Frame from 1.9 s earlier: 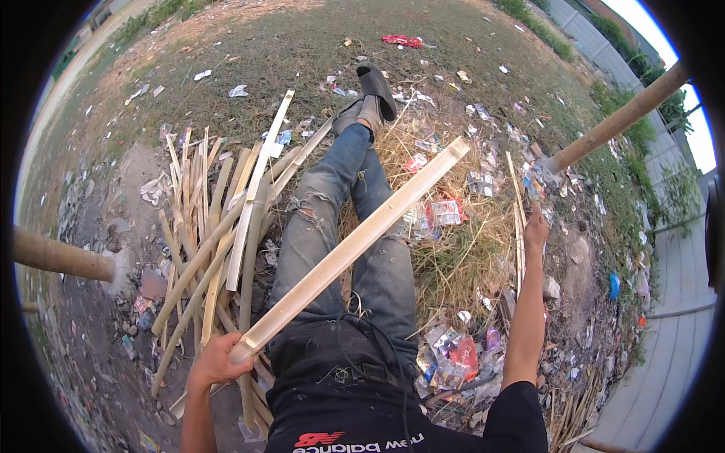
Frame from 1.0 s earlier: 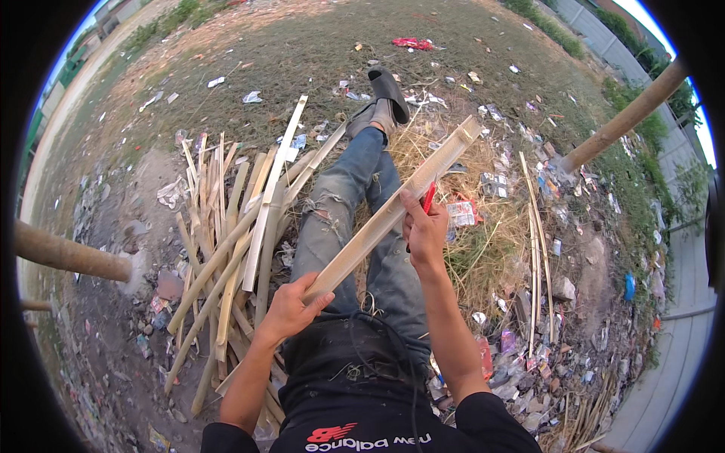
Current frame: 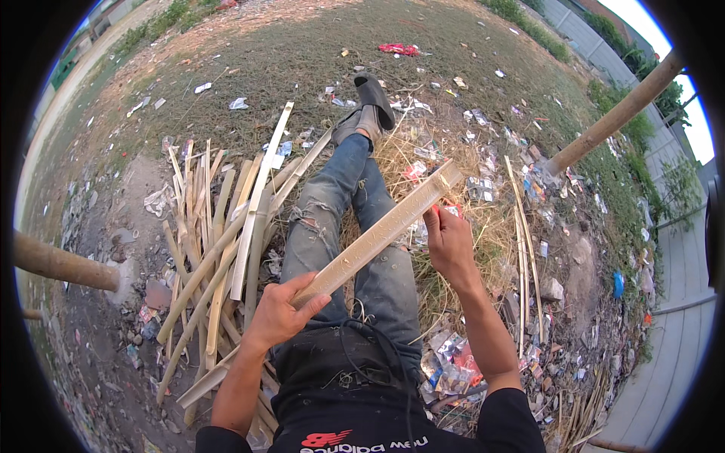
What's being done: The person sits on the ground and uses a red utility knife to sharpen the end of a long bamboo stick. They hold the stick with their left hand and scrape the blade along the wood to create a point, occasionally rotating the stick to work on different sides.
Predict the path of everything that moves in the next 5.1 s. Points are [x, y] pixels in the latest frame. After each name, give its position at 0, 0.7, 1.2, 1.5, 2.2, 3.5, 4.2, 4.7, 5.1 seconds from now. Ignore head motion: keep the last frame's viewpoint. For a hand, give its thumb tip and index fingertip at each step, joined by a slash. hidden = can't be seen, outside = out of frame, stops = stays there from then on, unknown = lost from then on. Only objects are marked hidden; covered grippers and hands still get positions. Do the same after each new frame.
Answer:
long flat bamboo strip: [340, 270] [337, 254] [327, 280] [324, 270] [335, 257] [351, 261] [335, 256] [331, 259] [326, 266]
red utility knife: [446, 214] [371, 251] [469, 176] [459, 194] [381, 243] [395, 235] [352, 264] [377, 230] [428, 194]
left hand: [327, 301]/[316, 281] [325, 290]/[308, 270] [313, 312]/[300, 293] [310, 304]/[299, 283] [324, 291]/[306, 269] [343, 285]/[337, 261] [327, 281]/[323, 259] [314, 292]/[313, 269] [298, 305]/[299, 283]
right hand: [429, 204]/[433, 225] [369, 244]/[391, 249] [451, 172]/[457, 201] [454, 183]/[451, 210] [368, 247]/[383, 251] [370, 224]/[371, 230] [342, 269]/[362, 268] [372, 226]/[386, 237] [427, 184]/[431, 202]

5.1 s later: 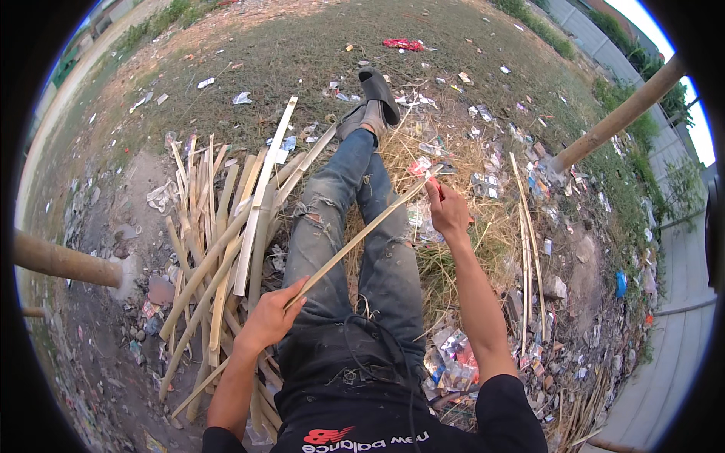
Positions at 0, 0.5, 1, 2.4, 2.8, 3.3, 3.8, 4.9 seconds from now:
long flat bamboo strip: [332, 262] [329, 261] [313, 275] [332, 250] [333, 249] [329, 252] [329, 252] [336, 245]
red utility knife: [436, 190] [450, 200] [435, 228] [391, 223] [353, 251] [339, 272] [351, 248] [358, 243]
left hand: [304, 301]/[305, 278] [301, 290]/[304, 272] [255, 312]/[247, 311] [267, 302]/[255, 306] [275, 294]/[263, 300] [285, 294]/[273, 301] [294, 288]/[280, 292] [301, 283]/[290, 290]
right hand: [435, 180]/[439, 198] [441, 185]/[433, 197] [439, 200]/[433, 216] [389, 216]/[389, 228] [353, 237]/[356, 249] [328, 256]/[334, 276] [334, 246]/[344, 257] [352, 236]/[359, 250]

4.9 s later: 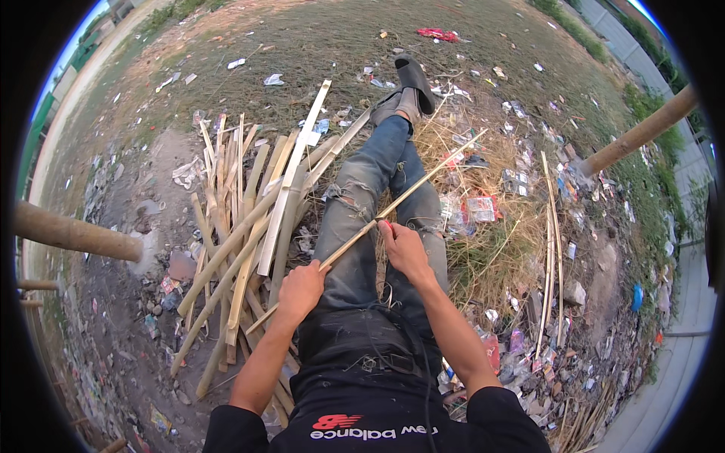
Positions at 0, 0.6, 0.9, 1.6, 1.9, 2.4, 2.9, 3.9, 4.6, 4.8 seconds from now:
long flat bamboo strip: [364, 231] [365, 231] [365, 231] [364, 232] [365, 230] [359, 231] [355, 233] [347, 238] [340, 243] [349, 238]
red utility knife: [386, 230] [376, 238] [388, 260] [380, 235] [382, 231] [350, 253] [376, 229] [379, 226] [450, 185] [481, 174]
left hand: [327, 267]/[314, 274] [327, 269]/[316, 275] [326, 269]/[315, 275] [328, 268]/[316, 273] [326, 267]/[314, 275] [328, 266]/[317, 276] [319, 273]/[306, 280] [278, 302]/[270, 303] [253, 308]/[246, 307] [255, 303]/[249, 302]
right hand: [382, 223]/[387, 237] [368, 229]/[378, 252] [367, 227]/[380, 255] [361, 234]/[375, 243] [364, 226]/[373, 236] [347, 247]/[359, 261] [364, 228]/[376, 241] [378, 223]/[390, 234] [440, 184]/[447, 199] [475, 169]/[479, 186]

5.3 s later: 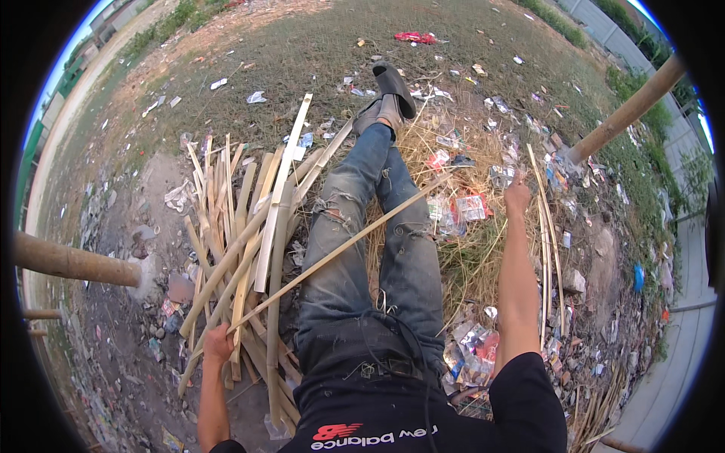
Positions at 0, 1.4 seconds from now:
red utility knife: [519, 181] [362, 241]
left hand: [232, 331]/[228, 331] [272, 304]/[264, 308]
right hand: [504, 166]/[500, 186] [358, 232]/[361, 241]

